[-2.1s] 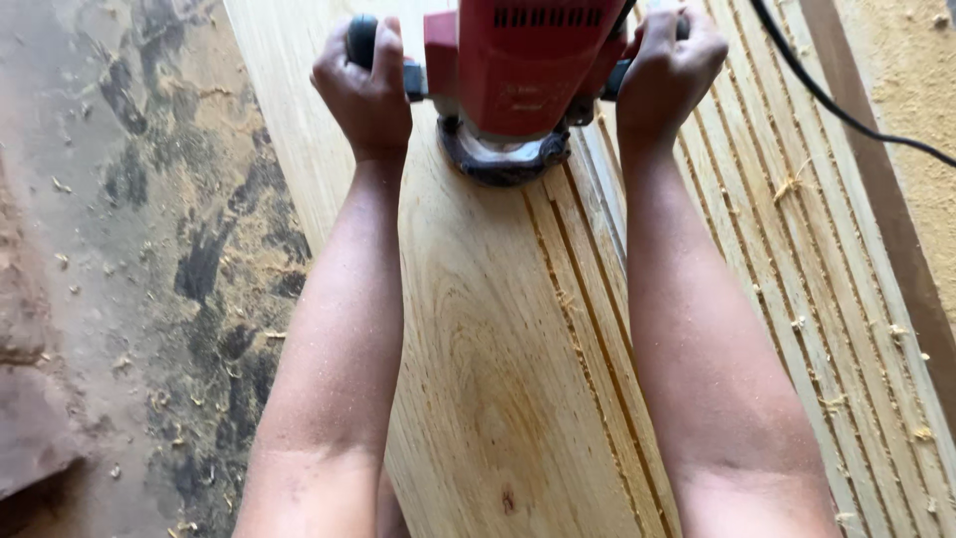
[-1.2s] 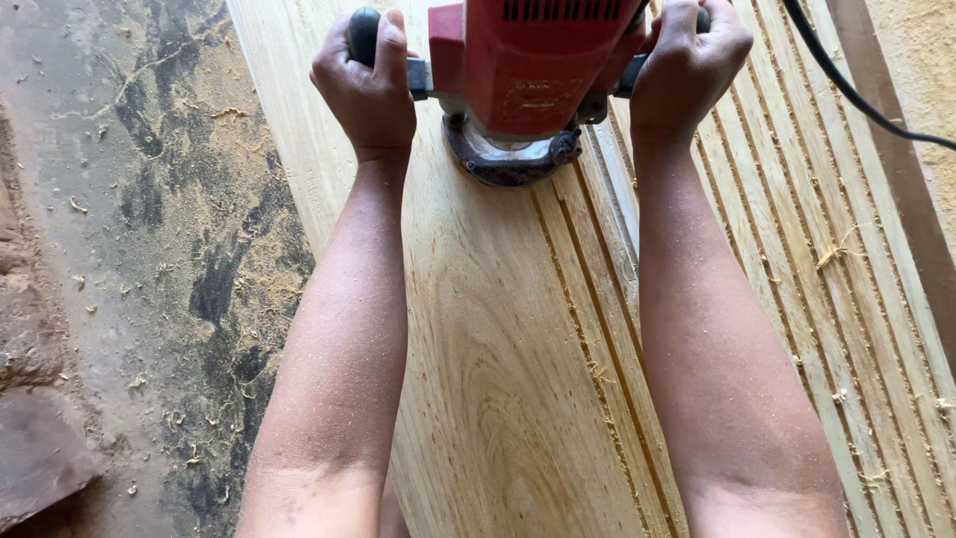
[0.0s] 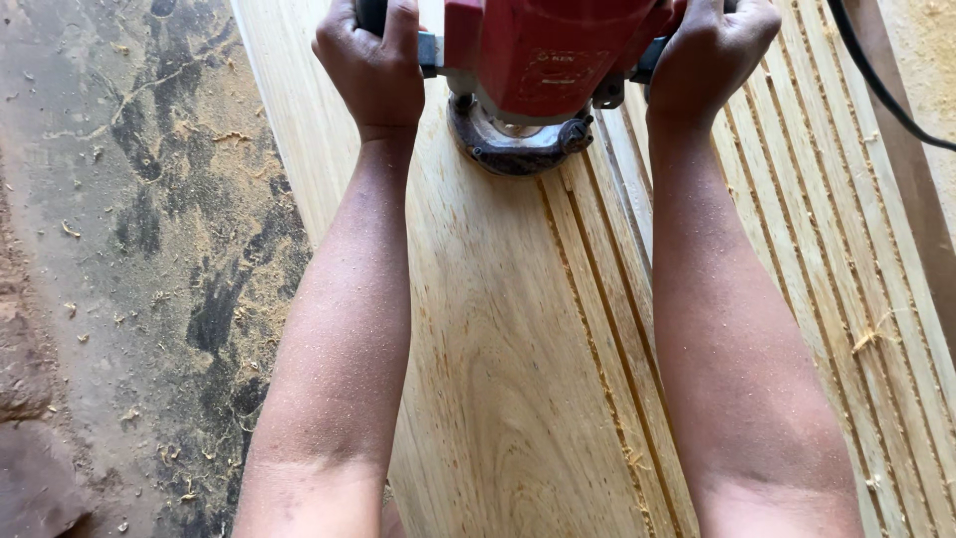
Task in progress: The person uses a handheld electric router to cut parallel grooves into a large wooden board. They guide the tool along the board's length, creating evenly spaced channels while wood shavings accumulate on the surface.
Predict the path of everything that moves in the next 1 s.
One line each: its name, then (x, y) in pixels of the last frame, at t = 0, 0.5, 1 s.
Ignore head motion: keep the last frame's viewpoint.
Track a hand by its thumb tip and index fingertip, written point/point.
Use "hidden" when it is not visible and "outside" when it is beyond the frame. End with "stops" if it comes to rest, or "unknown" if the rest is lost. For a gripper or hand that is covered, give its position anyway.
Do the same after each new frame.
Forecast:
red electric router: (542, 63) (529, 17) outside
left hand: outside/(395, 26) outside outside
right hand: outside/(680, 20) outside outside

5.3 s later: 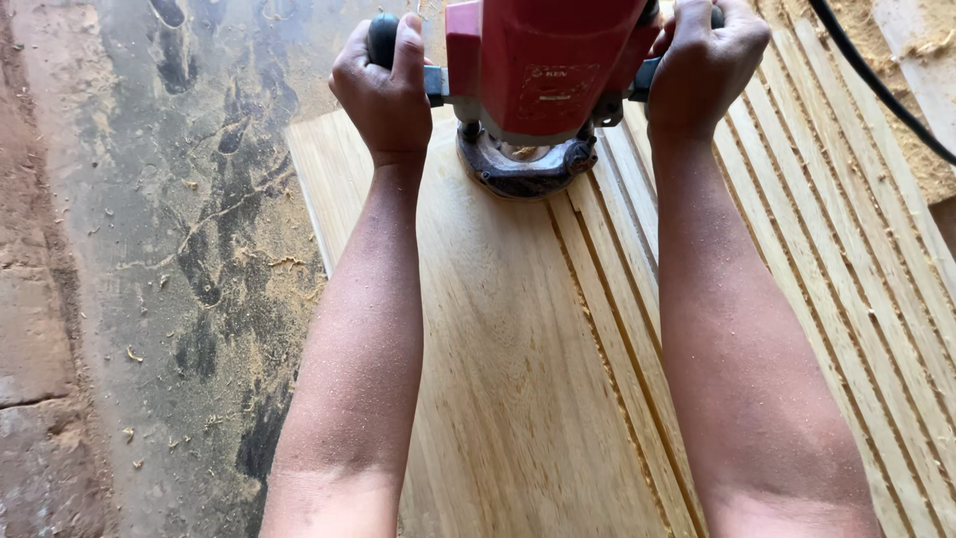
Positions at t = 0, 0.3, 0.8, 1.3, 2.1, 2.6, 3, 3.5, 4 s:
red electric router: (544, 78) (540, 50) (536, 48) (534, 44) (529, 36) (525, 29) (524, 26) (522, 18) (522, 15)
left hand: (406, 16)/(413, 47) outside/(408, 31) outside/(403, 29) outside/(398, 25) outside/(401, 3) outside outside outside outside
right hand: outside/(670, 34) outside/(663, 14) outside/(662, 12) outside/(658, 4) outside outside outside outside outside

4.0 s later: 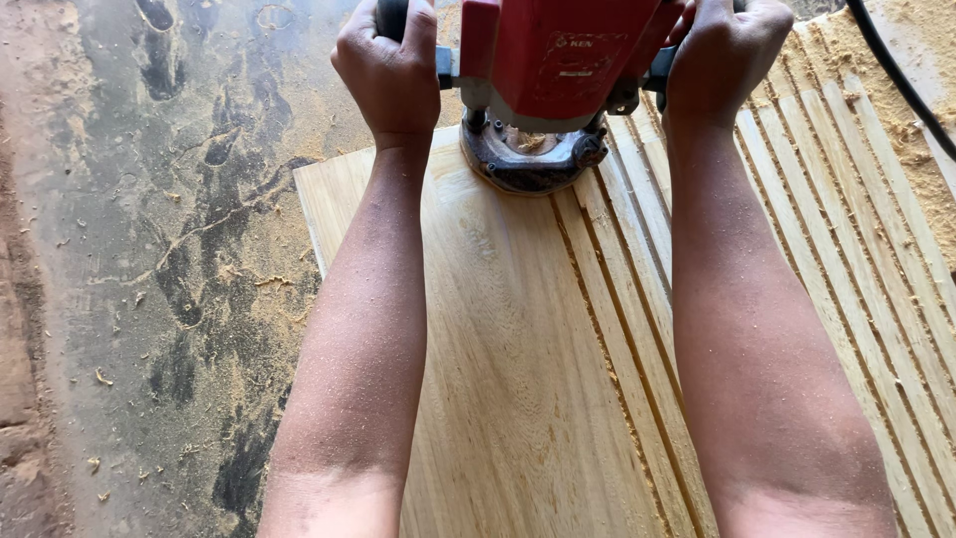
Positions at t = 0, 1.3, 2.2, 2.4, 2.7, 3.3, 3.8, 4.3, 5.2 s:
red electric router: (557, 67) (551, 55) (572, 38) (580, 33) (572, 38) (564, 56) (565, 57) (563, 55) (559, 52)
right hand: outside/(690, 27) outside/(693, 16) (706, 2)/(687, 28) outside/(681, 14) (691, 4)/(692, 37) outside/(698, 26) (699, 4)/(695, 29) (698, 3)/(693, 24) outside/(686, 25)

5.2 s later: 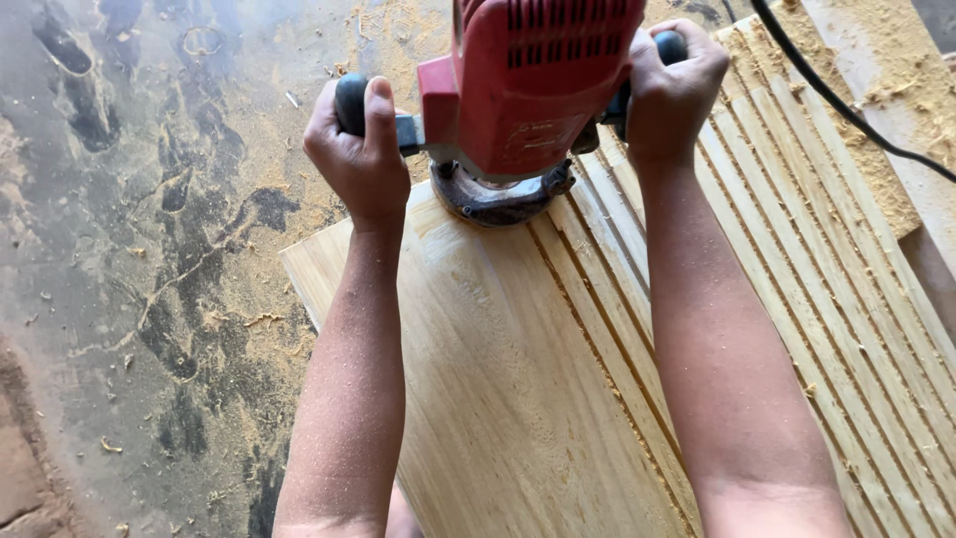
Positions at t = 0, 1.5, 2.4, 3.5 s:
red electric router: (520, 105) (571, 167) (582, 198) (529, 192)
left hand: (375, 81)/(379, 119) (424, 157)/(418, 193) (417, 197)/(410, 172) (618, 124)/(667, 149)
right hand: (637, 31)/(638, 56) (668, 107)/(667, 125) (633, 200)/(649, 209) (630, 158)/(676, 160)

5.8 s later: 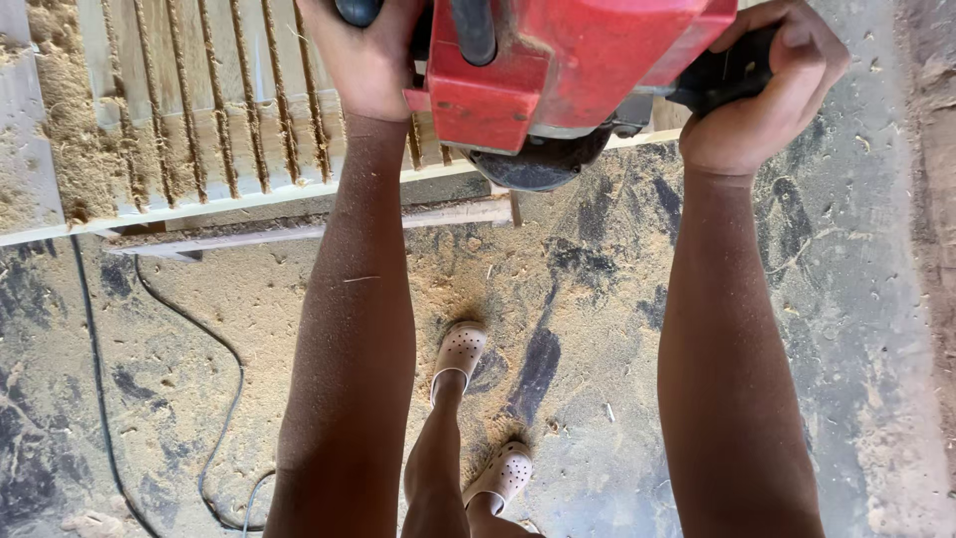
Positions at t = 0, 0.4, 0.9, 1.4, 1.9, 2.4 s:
red electric router: (556, 67) (559, 78) (559, 85) (569, 75) (568, 81) (548, 92)
right hand: (805, 45)/(779, 32) (800, 68)/(786, 48) (800, 80)/(779, 65) (804, 92)/(784, 68) (823, 99)/(794, 62) (799, 93)/(756, 84)

